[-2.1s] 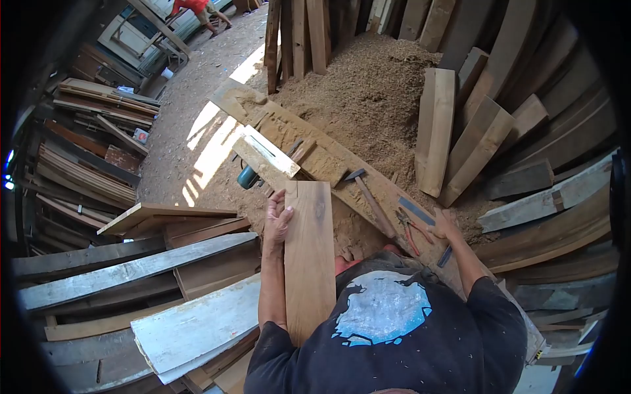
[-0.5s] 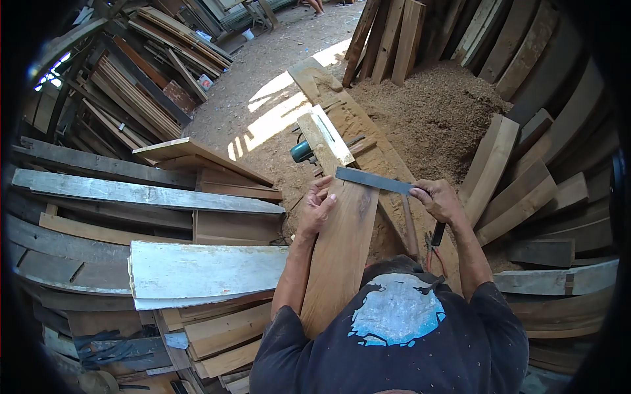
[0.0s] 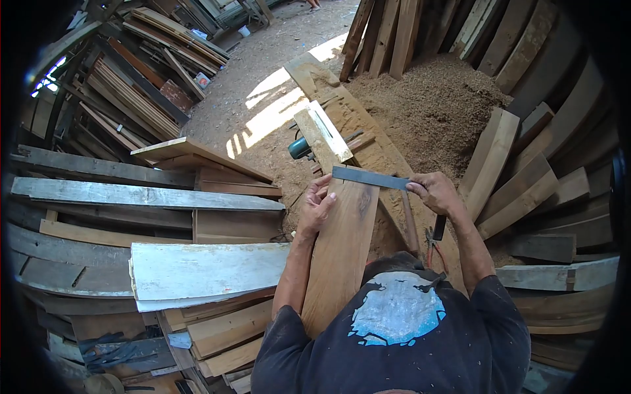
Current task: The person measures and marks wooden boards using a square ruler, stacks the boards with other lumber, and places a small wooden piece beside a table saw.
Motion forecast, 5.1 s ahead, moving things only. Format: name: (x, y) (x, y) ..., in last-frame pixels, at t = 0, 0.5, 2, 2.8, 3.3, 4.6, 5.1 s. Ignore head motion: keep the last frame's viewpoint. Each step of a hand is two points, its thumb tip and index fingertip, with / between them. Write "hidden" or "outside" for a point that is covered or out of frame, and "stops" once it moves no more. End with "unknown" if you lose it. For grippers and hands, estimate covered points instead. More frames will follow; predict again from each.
wide brown wooden board: (340, 252) (339, 253) (340, 251) (342, 248) (337, 252) (335, 263) (333, 264)
metal square ruler with black handle: (386, 181) (383, 182) (380, 184) (387, 181) (382, 181) (379, 191) (377, 191)
left hand: (335, 195)/(330, 177) (333, 197)/(328, 177) (334, 196)/(330, 177) (339, 193)/(334, 174) (334, 194)/(328, 175) (329, 206)/(323, 187) (328, 206)/(320, 187)
right hand: (410, 186)/(411, 185) (406, 186)/(407, 186) (401, 186)/(407, 189) (408, 184)/(410, 184) (404, 184)/(406, 184) (400, 193)/(404, 192) (399, 195)/(403, 193)

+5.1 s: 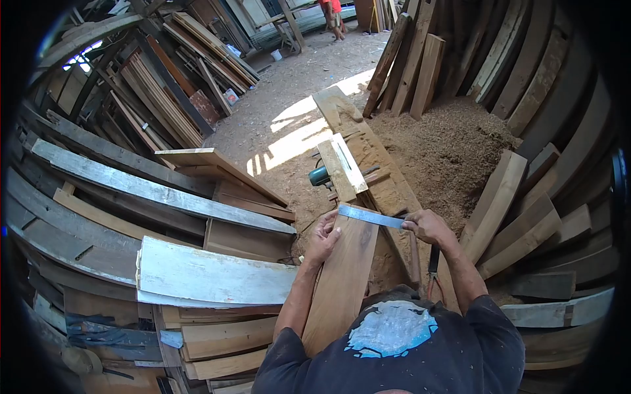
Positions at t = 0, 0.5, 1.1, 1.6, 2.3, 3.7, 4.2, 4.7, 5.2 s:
wide brown wooden board: (339, 282) (338, 282) (336, 284) (337, 286) (336, 285) (343, 291) (323, 289) (304, 296) (304, 294)
metal square ruler with black handle: (386, 221) (384, 220) (383, 222) (380, 223) (379, 220) (437, 259) (432, 256) (432, 256) (432, 250)
left hand: (341, 229)/(336, 211) (337, 230)/(334, 213) (336, 232)/(332, 214) (333, 235)/(330, 217) (333, 234)/(329, 218) (345, 246)/(337, 232) (325, 248)/(320, 240) (304, 258)/(301, 251) (296, 257)/(293, 252)
right hand: (406, 225)/(409, 224) (402, 224)/(408, 222) (400, 226)/(405, 224) (398, 226)/(403, 224) (398, 225)/(403, 223) (443, 274)/(451, 263) (424, 283)/(440, 264) (425, 285)/(440, 264) (430, 281)/(441, 265)

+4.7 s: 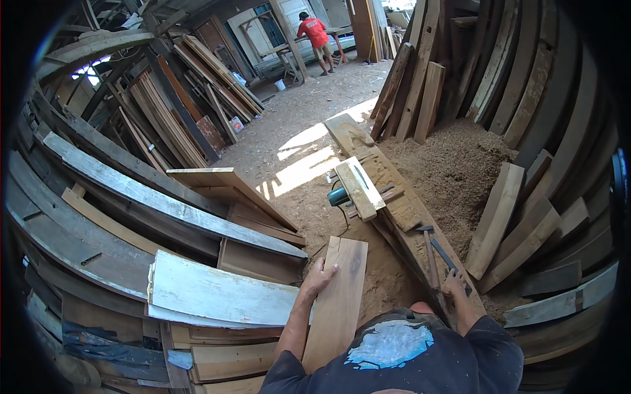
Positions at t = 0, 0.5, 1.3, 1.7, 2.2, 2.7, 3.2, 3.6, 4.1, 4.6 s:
wide brown wooden board: (336, 304) (335, 303) (342, 301) (344, 306) (341, 311) (338, 309) (336, 313) (350, 314) (374, 319) (384, 322)
left hand: (337, 266)/(331, 261) (328, 266)/(322, 263) (334, 262)/(329, 258) (336, 266)/(331, 262) (332, 272)/(329, 269) (330, 270)/(323, 254) (331, 276)/(321, 256) (340, 276)/(329, 262) (368, 280)/(355, 263) (377, 283)/(360, 265)
right hand: (444, 290)/(456, 269) (447, 288)/(455, 273) (448, 287)/(450, 279) (448, 275)/(452, 268) (432, 273)/(439, 260) (355, 291)/(346, 286) (352, 299)/(348, 300) (369, 296)/(363, 299) (399, 299)/(397, 305) (410, 296)/(408, 301)

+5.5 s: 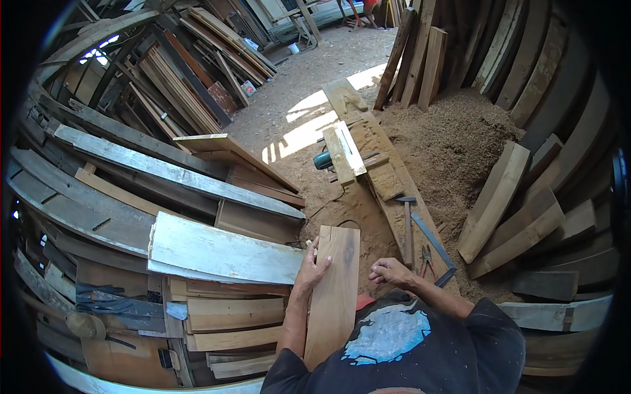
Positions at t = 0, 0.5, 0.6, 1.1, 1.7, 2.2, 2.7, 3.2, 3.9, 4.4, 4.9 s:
wide brown wooden board: (332, 295) (329, 296) (328, 295) (326, 294) (325, 281) (248, 239) (271, 245) (360, 222) (351, 210) (308, 255) (312, 234)
metal square ruler with black handle: (437, 244) (429, 235) (432, 237) (436, 243) (467, 226) (397, 226) (404, 216) (454, 183) (432, 168) (404, 165) (371, 163)
left hand: (330, 258)/(319, 238) (324, 261)/(311, 237) (321, 260)/(309, 238) (316, 261)/(305, 239) (315, 245)/(316, 238) (212, 252)/(207, 226) (174, 301)/(174, 280) (282, 302)/(290, 278) (324, 285)/(345, 281) (318, 271)/(301, 247) (304, 236)/(286, 216)
right hand: (374, 267)/(372, 273) (424, 242)/(430, 233) (432, 244)/(440, 234) (440, 258)/(446, 250) (460, 236)/(462, 243) (387, 243)/(378, 249) (388, 220)/(371, 220) (413, 202)/(410, 192) (379, 182)/(367, 176) (309, 234)/(307, 225) (335, 188)/(320, 186)

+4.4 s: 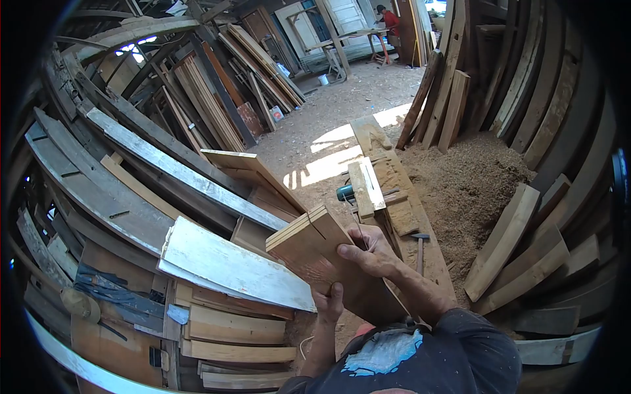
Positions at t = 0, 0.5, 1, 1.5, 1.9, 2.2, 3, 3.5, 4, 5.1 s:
wide brown wooden board: (333, 271) (341, 251) (337, 285) (341, 293) (342, 296) (346, 295) (346, 299) (345, 301) (343, 302) (337, 301)
metal square ruler with black handle: (425, 199) (398, 195) (371, 215) (376, 221) (409, 270) (412, 272) (410, 272) (410, 272) (420, 242) (391, 246)
left hand: (340, 287)/(324, 265) (334, 252)/(317, 234) (324, 265)/(320, 245) (333, 262)/(327, 238) (334, 266)/(330, 246) (339, 264)/(337, 245) unknown
right hand: (339, 249)/(336, 243) (368, 211)/(353, 210) (356, 232)/(348, 242) (367, 243)/(366, 261) (411, 280)/(420, 293) (419, 286)/(419, 293) (416, 285)/(414, 292) (417, 285)/(415, 292) (408, 260)/(408, 266) (393, 260)/(401, 260)

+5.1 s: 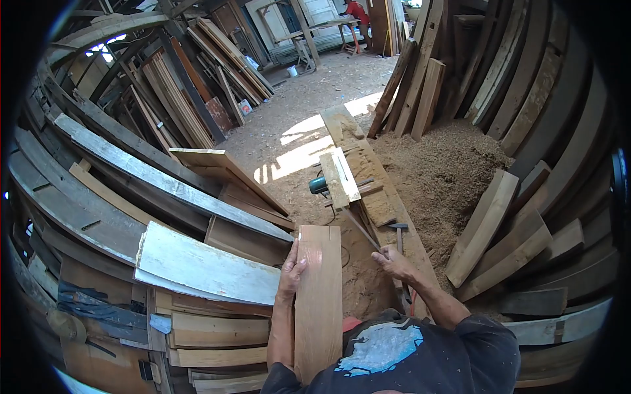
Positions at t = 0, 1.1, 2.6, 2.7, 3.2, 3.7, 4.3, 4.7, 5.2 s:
wide brown wooden board: (318, 300) (322, 302) hidden (322, 299) (322, 299) (318, 299) (321, 294) (326, 296) (334, 300)
metal square ruler with black handle: (370, 239) (376, 233) (381, 228) (381, 228) (380, 227) (417, 249) (419, 258) (422, 265) (422, 265)
right hand: (373, 255)/(381, 253) (392, 241)/(388, 229) (400, 234)/(397, 226) (400, 234)/(397, 226) (399, 234)/(397, 226) (420, 261)/(422, 255) (427, 274)/(433, 264) (368, 255)/(359, 259) (363, 234)/(350, 236)

